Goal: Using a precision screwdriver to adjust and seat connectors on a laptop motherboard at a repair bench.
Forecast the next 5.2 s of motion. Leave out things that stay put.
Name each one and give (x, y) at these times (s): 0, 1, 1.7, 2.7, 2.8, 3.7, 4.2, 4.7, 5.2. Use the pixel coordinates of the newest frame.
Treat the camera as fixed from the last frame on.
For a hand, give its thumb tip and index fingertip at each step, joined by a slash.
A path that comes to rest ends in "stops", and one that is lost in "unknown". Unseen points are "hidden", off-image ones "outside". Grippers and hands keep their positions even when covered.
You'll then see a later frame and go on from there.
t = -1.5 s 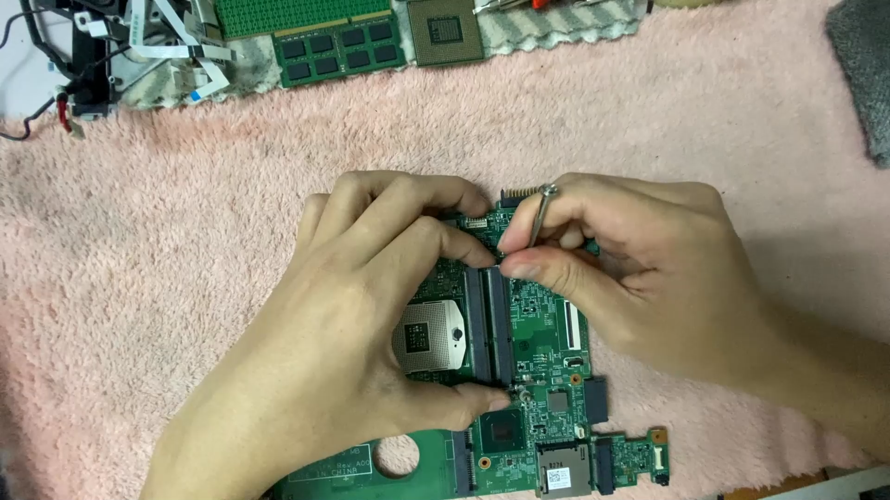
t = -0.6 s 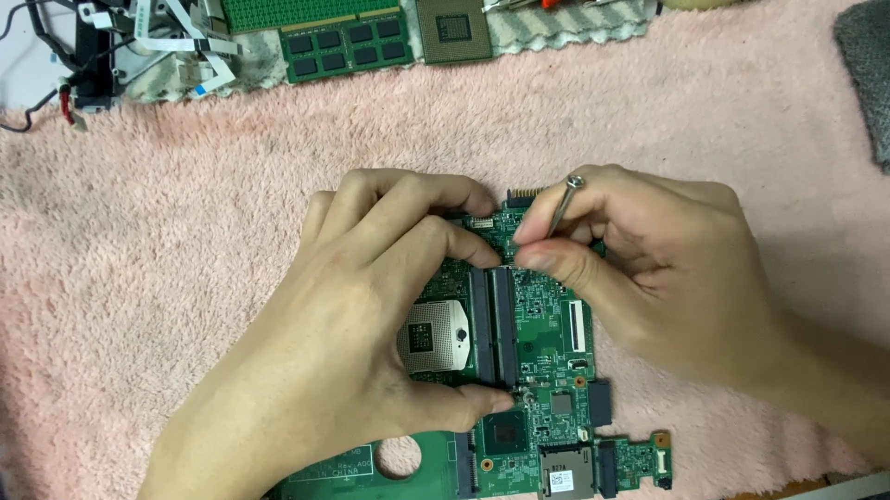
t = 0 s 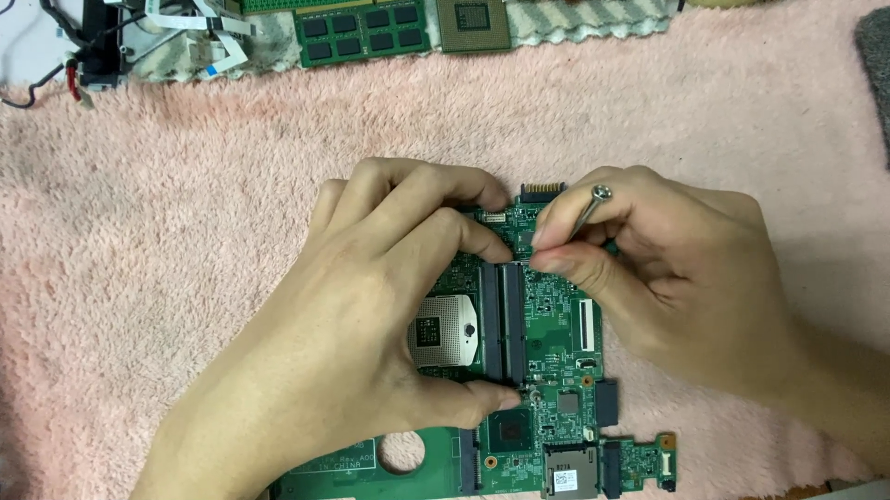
silver precision screwdriver: (577, 226) (576, 218) (577, 216) (596, 219) (595, 223) (584, 226) (582, 222) (574, 221) (575, 220)

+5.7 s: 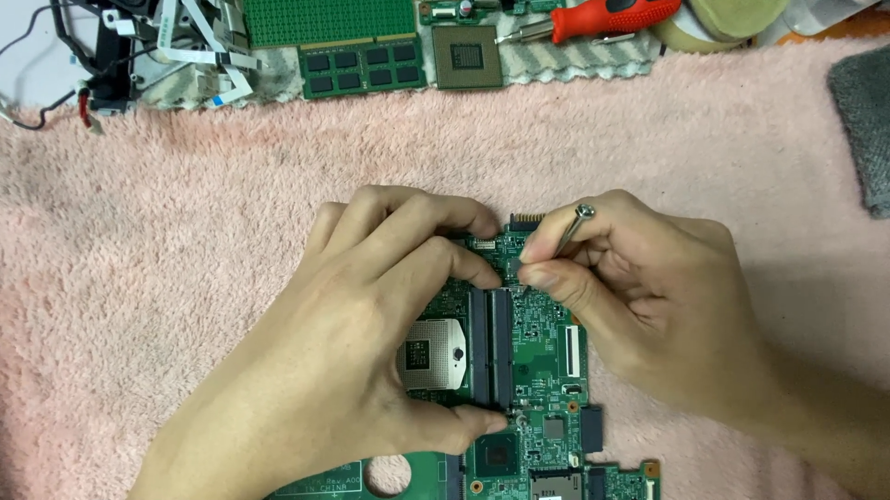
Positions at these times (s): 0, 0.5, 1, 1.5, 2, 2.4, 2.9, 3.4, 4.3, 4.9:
silver precision screwdriver: (562, 244) (567, 244) (568, 258) (561, 247) (568, 252) (557, 251) (640, 284) (614, 304) (589, 313) (603, 309)
left hand: (501, 439)/(487, 296) (500, 435)/(488, 296) (499, 437)/(486, 293) (497, 437)/(487, 295) (498, 438)/(489, 294) (503, 437)/(494, 293) (500, 447)/(490, 294) (496, 434)/(482, 288) (508, 424)/(486, 288) (526, 421)/(492, 287)
right hand: (527, 275)/(528, 255) (530, 276)/(534, 257) (528, 281)/(531, 264) (523, 279)/(528, 267) (527, 277)/(533, 262) (521, 287)/(528, 276) (592, 305)/(611, 292) (576, 307)/(571, 303) (569, 302)/(563, 310) (583, 298)/(577, 306)

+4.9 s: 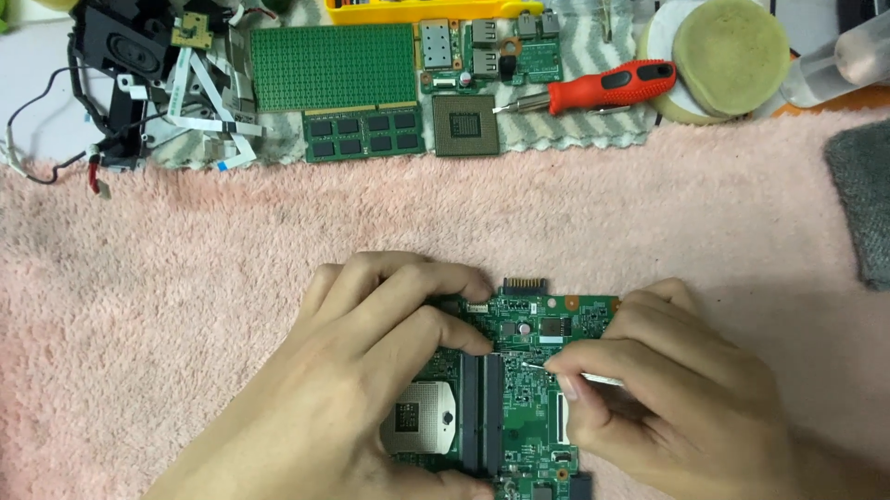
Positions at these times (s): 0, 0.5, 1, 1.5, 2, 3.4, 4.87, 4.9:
right hand: (571, 364)/(564, 372) (571, 359)/(569, 368) (577, 362)/(570, 370) (572, 366)/(562, 364) (574, 362)/(561, 360) (566, 372)/(564, 369) (578, 379)/(573, 379) (581, 379)/(575, 380)

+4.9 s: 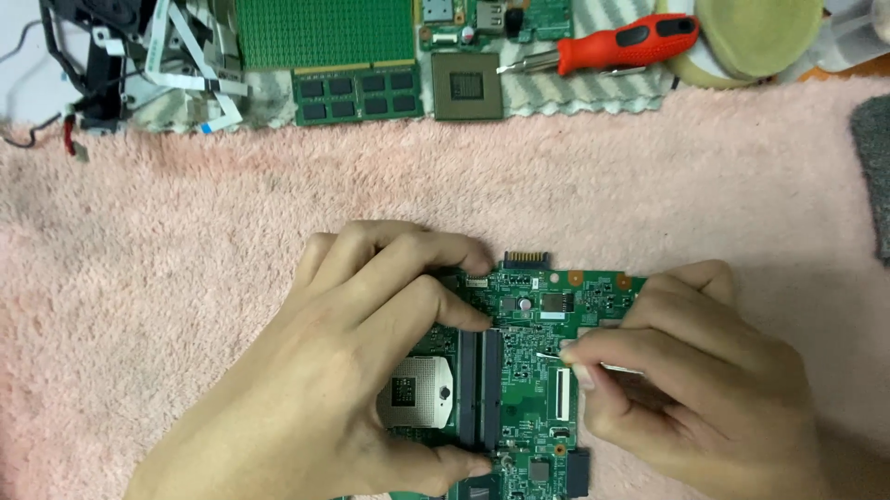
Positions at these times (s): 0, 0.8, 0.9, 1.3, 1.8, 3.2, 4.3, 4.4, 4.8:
silver precision screwdriver: (606, 367) (612, 371) (623, 372) (616, 369) (615, 366) (623, 363) (621, 355) (625, 356) (618, 351)
right hand: (584, 358)/(578, 358) (582, 365)/(583, 361) (597, 363)/(596, 366) (594, 360)/(586, 357) (593, 361)/(585, 356) (603, 353)/(597, 352) (597, 350)/(591, 348) (597, 347)/(594, 344) (590, 344)/(584, 349)

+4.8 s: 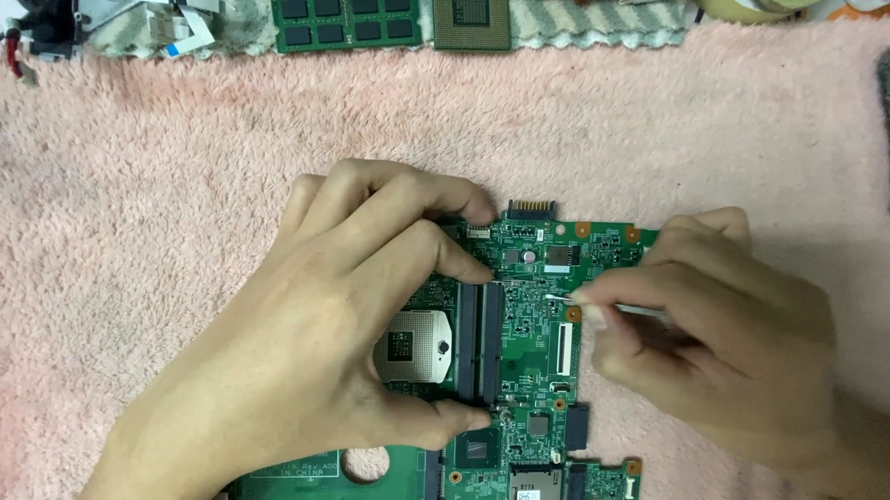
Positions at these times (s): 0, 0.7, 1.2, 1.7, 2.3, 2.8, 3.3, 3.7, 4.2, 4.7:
silver precision screwdriver: (623, 308) (606, 307) (604, 306) (602, 306) (599, 307) (606, 306) (600, 302) (603, 306) (699, 233) (581, 225)
left hand: (486, 429)/(468, 289) (485, 429)/(467, 290) (487, 430)/(470, 287) (488, 428)/(467, 287) (492, 447)/(475, 296) (490, 448)/(478, 301) (492, 450)/(477, 299) (489, 456)/(481, 303) (483, 452)/(468, 303) (491, 444)/(536, 198)
right hand: (594, 301)/(588, 306) (592, 289)/(576, 303) (584, 292)/(577, 298) (587, 294)/(574, 295) (567, 303)/(574, 305) (577, 296)/(574, 301) (574, 303)/(571, 304) (565, 303)/(564, 301) (641, 278)/(648, 245) (551, 278)/(548, 227)

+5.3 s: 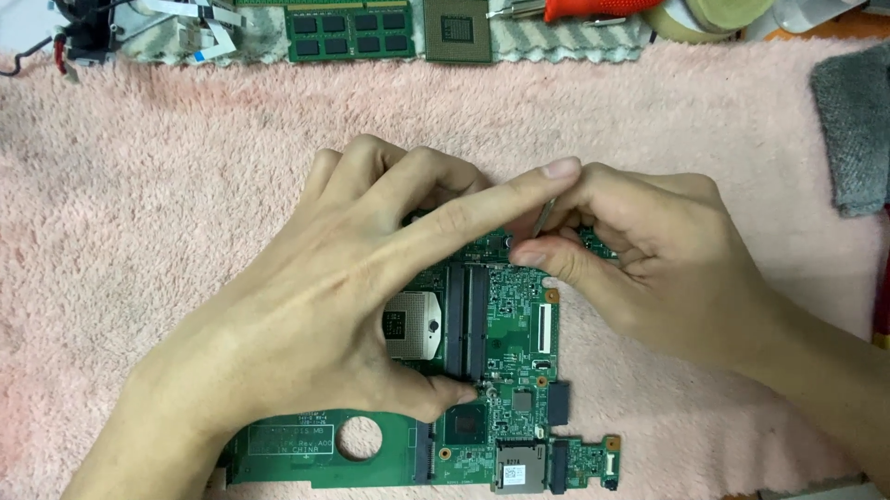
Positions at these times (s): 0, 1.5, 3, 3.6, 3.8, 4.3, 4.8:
silver precision screwdriver: (542, 219) (557, 212) (605, 283) (598, 282) (606, 278) (620, 280) (613, 287)
left hand: (466, 407)/(546, 173) (463, 407)/(548, 171) (491, 401)/(449, 278) (482, 408)/(447, 278) stops
right hand: (512, 256)/(515, 233) (521, 257)/(529, 242) (551, 279)/(563, 276) (548, 279)/(556, 269) (553, 270)/(567, 271) (577, 268)/(587, 279) (569, 279)/(582, 283)

